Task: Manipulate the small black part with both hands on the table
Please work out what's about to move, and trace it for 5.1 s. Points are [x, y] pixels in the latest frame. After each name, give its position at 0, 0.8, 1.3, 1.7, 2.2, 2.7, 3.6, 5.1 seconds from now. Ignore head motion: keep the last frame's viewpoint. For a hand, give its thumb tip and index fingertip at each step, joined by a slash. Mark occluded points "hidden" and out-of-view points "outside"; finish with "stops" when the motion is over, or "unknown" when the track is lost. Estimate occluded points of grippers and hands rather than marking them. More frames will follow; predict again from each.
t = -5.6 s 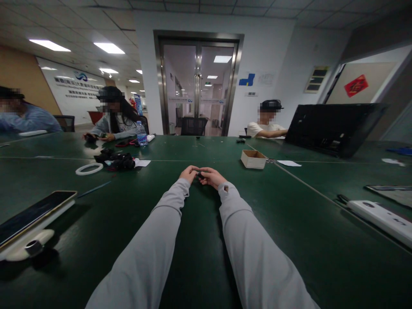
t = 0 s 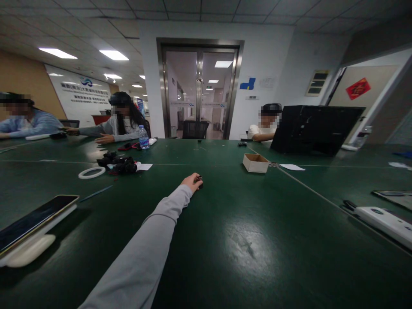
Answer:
left hand: [201, 182]/[201, 179] [201, 179]/[200, 178] [194, 171]/[194, 171] [196, 172]/[197, 170] [198, 173]/[198, 171] [196, 173]/[198, 171] [196, 172]/[195, 177] [195, 173]/[194, 170]

